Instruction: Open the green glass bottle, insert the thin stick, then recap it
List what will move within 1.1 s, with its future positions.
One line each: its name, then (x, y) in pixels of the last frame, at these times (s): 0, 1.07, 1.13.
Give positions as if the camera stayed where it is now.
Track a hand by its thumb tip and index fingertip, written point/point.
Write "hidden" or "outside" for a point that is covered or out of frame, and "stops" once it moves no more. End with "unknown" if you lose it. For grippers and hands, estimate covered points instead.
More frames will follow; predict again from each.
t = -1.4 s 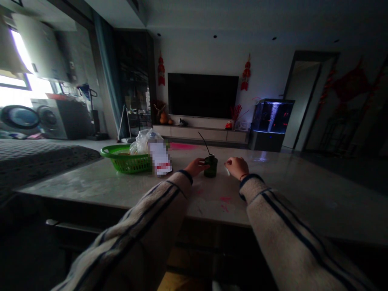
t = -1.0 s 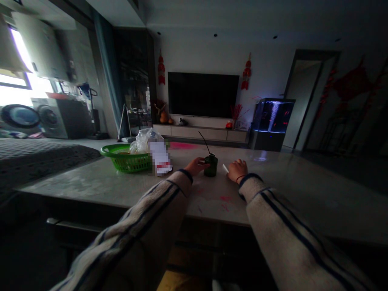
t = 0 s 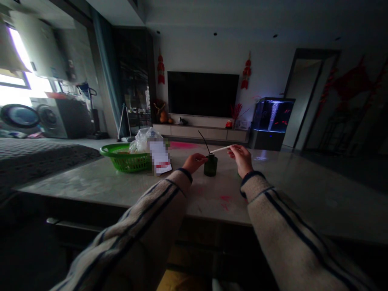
right hand: (231, 146)/(232, 147) (225, 146)/(225, 143) (225, 146)/(224, 143)

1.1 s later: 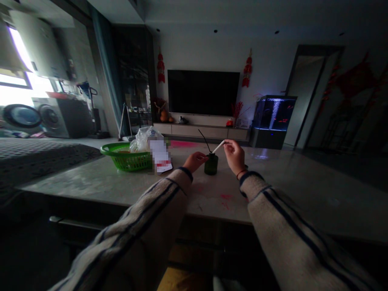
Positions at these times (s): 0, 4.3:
green glass bottle: (211, 165) (213, 153)
thin black stick: (205, 141) (210, 135)
left hand: (209, 159)/(205, 159) (200, 169)/(199, 167)
right hand: (225, 145)/(224, 142) (209, 153)/(218, 148)

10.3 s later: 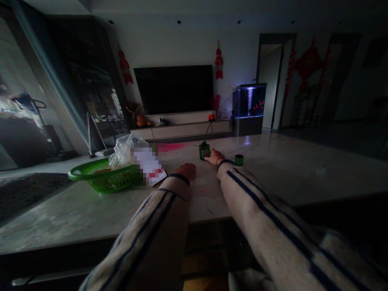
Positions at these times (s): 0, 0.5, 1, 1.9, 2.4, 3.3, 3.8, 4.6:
thin black stick: (207, 130) (206, 131) (206, 130) (206, 130) (206, 130) (202, 131) (200, 131) (203, 131)
right hand: (203, 159)/(210, 154) (202, 158)/(209, 156) (207, 157)/(210, 157) (212, 155)/(208, 145) (203, 140)/(203, 142) unknown

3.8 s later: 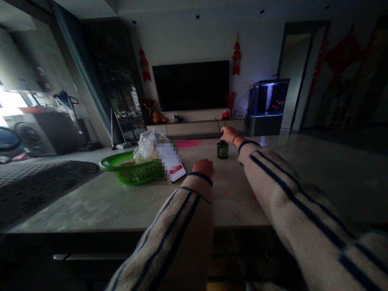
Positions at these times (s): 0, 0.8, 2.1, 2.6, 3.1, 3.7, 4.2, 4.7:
thin black stick: (219, 128) (223, 128) (222, 128) (253, 90) (257, 169) stops
short white stick: hidden hidden hidden hidden (370, 211) (286, 170) (241, 159) (244, 154)
right hand: (222, 139)/(221, 134) (222, 141)/(222, 138) (219, 138)/(219, 141) (249, 84)/(247, 90) (307, 152)/(311, 152) (273, 167)/(267, 163) (247, 166)/(243, 164) (247, 158)/(245, 157)

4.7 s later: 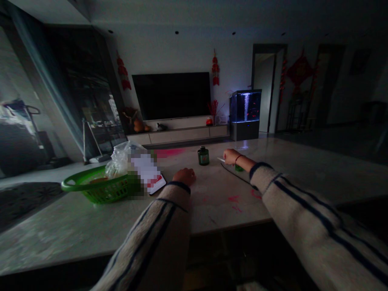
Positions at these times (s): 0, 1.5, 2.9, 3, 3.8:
green glass bottle: (203, 157) (203, 157) (203, 157) (203, 157) (207, 168)
green bottle cap: (239, 167) (242, 167) (203, 147) (203, 146) (206, 153)
left hand: (194, 178)/(193, 177) (195, 178)/(194, 178) (196, 180)/(194, 178) (196, 180)/(194, 178) (205, 180)/(197, 170)
right hand: (226, 165)/(225, 163) (236, 169)/(240, 166) (201, 150)/(202, 144) (201, 153)/(201, 147) (207, 167)/(204, 159)

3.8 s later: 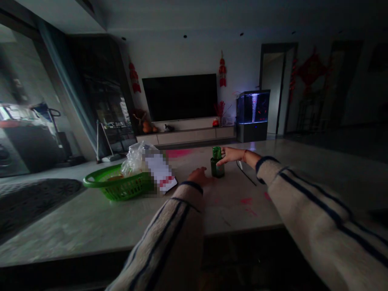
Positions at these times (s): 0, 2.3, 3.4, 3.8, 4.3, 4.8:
green glass bottle: (218, 167) (220, 162) (225, 161) stops
green bottle cap: (217, 153) (219, 150) (224, 148) stops
left hand: (215, 180)/(207, 170) (225, 168)/(215, 166) (223, 171)/(219, 162) (220, 169)/(212, 159) (208, 163)/(207, 167) (212, 164)/(209, 170)
right hand: (217, 166)/(214, 159) (238, 166)/(236, 168) (234, 168)/(232, 169) (238, 158)/(238, 158) (243, 149)/(243, 154) (235, 158)/(237, 164)

